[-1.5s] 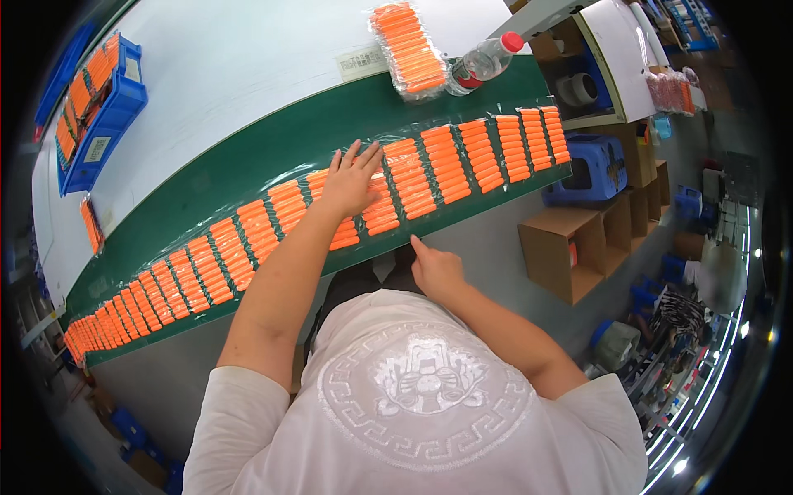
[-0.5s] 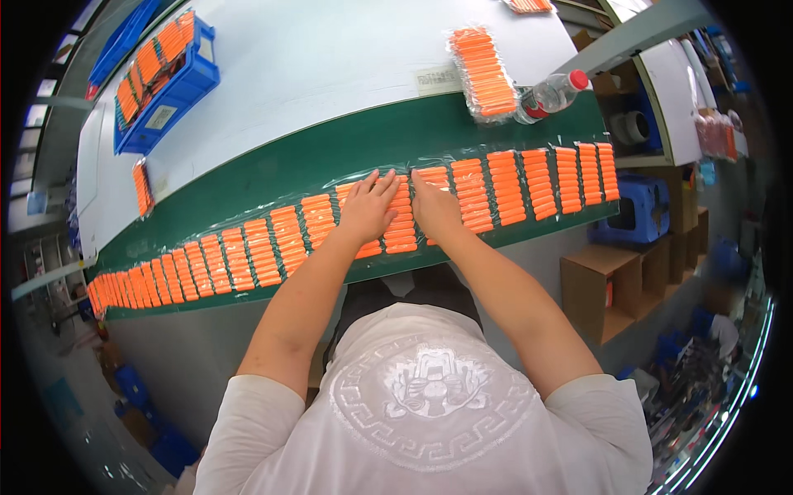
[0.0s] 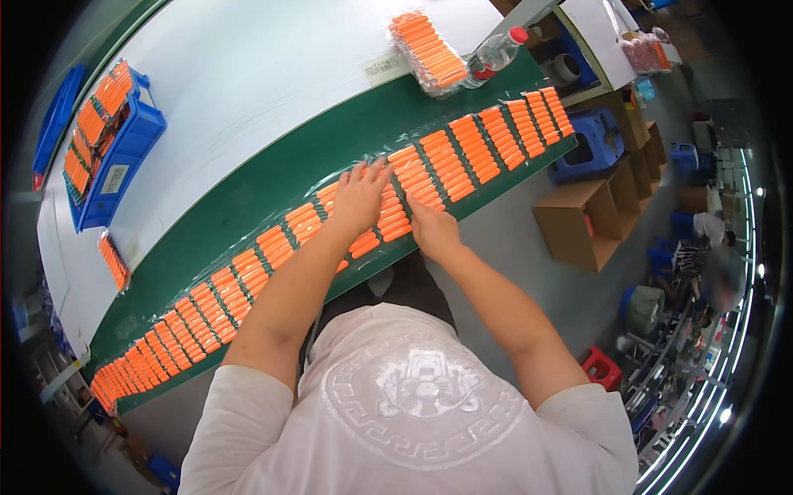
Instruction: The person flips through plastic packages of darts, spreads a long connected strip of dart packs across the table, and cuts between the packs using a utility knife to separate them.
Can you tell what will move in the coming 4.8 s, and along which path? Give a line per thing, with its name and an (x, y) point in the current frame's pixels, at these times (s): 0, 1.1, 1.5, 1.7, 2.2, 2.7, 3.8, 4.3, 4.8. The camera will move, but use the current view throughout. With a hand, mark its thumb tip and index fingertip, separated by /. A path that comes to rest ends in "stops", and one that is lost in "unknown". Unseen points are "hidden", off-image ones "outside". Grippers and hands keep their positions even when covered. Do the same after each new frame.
dark utility knife: (408, 199) (356, 180) (364, 202) (376, 222) (398, 257) (347, 222) (354, 249) (384, 272) (285, 209)
left hand: (382, 199)/(385, 166) (340, 221)/(341, 189) (341, 221)/(344, 188) (351, 219)/(357, 181) (359, 235)/(370, 193) (313, 241)/(311, 208) (326, 253)/(329, 202) (290, 258)/(283, 226) (290, 261)/(288, 230)
right hand: (415, 218)/(409, 195) (365, 197)/(356, 175) (374, 220)/(368, 197) (386, 243)/(381, 219) (408, 280)/(401, 259) (357, 240)/(352, 217) (366, 269)/(356, 247) (387, 286)/(383, 264) (293, 229)/(287, 205)

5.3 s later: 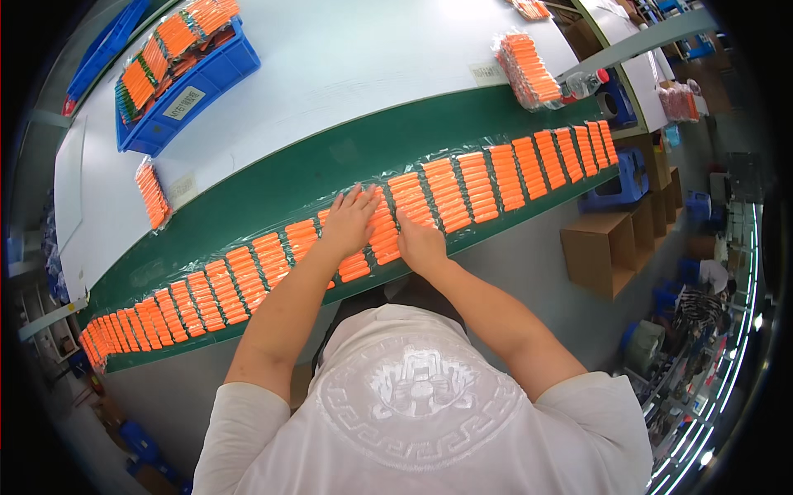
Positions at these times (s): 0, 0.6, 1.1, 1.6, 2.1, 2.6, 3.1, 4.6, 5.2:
dark utility knife: (399, 217) (431, 278) (444, 224) (404, 212) (432, 234) (443, 217) (432, 211) (366, 198) (357, 190)
long strip of orange dart packs: (227, 291) (227, 291) (227, 291) (227, 291) (227, 291) (246, 281) (245, 281) (188, 308) (188, 308)
left hand: (370, 228)/(377, 197) (388, 241)/(395, 197) outside unknown
right hand: (401, 234)/(400, 210) (438, 292)/(434, 272) (448, 236)/(443, 215) (411, 223)/(401, 202) (438, 245)/(433, 222) (443, 225)/(441, 219) (432, 216)/(426, 209) (360, 208)/(367, 202) (364, 211)/(360, 186)

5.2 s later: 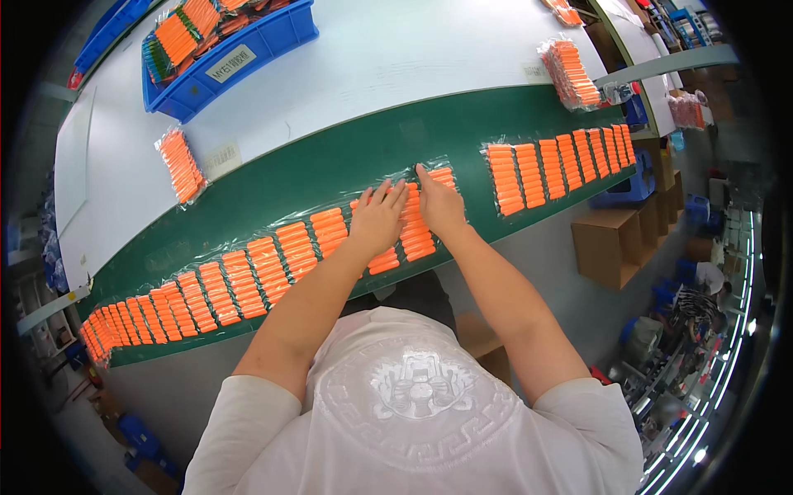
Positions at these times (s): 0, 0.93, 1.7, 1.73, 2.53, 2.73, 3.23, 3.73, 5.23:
dark utility knife: (418, 171) (457, 280) (386, 200) (387, 205) (437, 291) (431, 264) (353, 213) (365, 255) (322, 233)
left hand: (401, 222)/(404, 188) (408, 222)/(415, 189) (359, 230)/(363, 203) (359, 231)/(363, 203) (367, 238)/(366, 198) (334, 248)/(328, 217) (338, 250)/(332, 219) (337, 250)/(336, 217) (306, 258)/(305, 226)
right hand: (423, 192)/(421, 167) (463, 297)/(462, 275) (392, 221)/(391, 196) (394, 228)/(392, 203) (443, 307)/(442, 288) (437, 277)/(436, 256) (359, 234)/(355, 208) (370, 273)/(367, 249) (328, 255)/(327, 230)

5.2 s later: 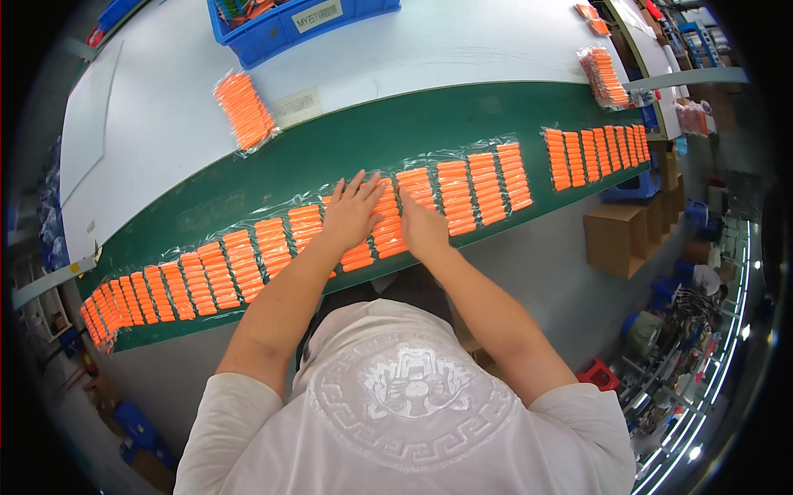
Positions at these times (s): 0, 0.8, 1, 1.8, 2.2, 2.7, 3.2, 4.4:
dark utility knife: (400, 193) (432, 278) (447, 257) (367, 201) (371, 223) (380, 251) (429, 288) (335, 221)
left hand: (379, 218)/(383, 184) (388, 221)/(395, 185) (350, 226)/(349, 195) (349, 230)/(347, 196) (356, 221)/(366, 192) (355, 216)/(367, 192) (349, 211)/(359, 187) (311, 235)/(313, 204)
right hand: (405, 215)/(405, 190) (440, 299)/(436, 280) (450, 269)/(451, 248) (371, 223)/(369, 197) (377, 245)/(376, 218) (383, 274)/(384, 247) (433, 302)/(432, 281) (337, 241)/(339, 214)

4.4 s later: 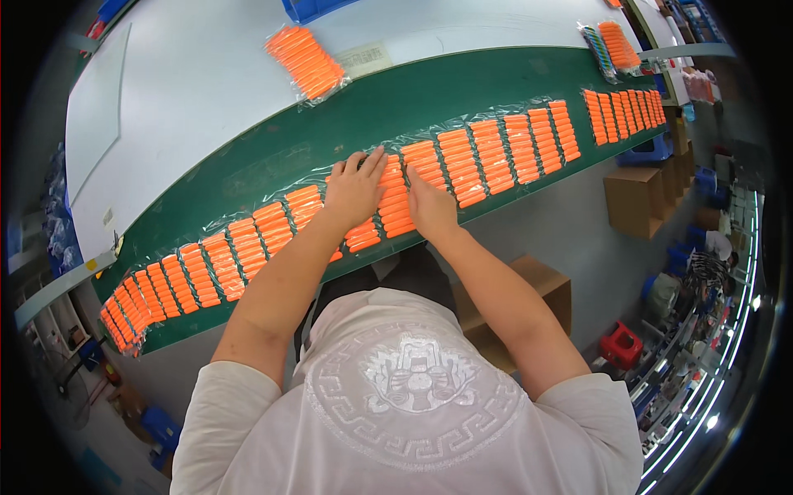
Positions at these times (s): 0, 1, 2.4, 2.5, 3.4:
dark utility knife: (408, 173) (455, 251) (363, 164) (366, 175) (411, 279)
left hand: (382, 189)/(384, 156) outside/(434, 486) (349, 206)/(343, 168) (349, 206)/(342, 167) (346, 204)/(357, 175)
right hand: (411, 194)/(412, 165) (459, 265)/(458, 243) (370, 184)/(366, 157) (373, 197)/(371, 169) (419, 297)/(415, 277)

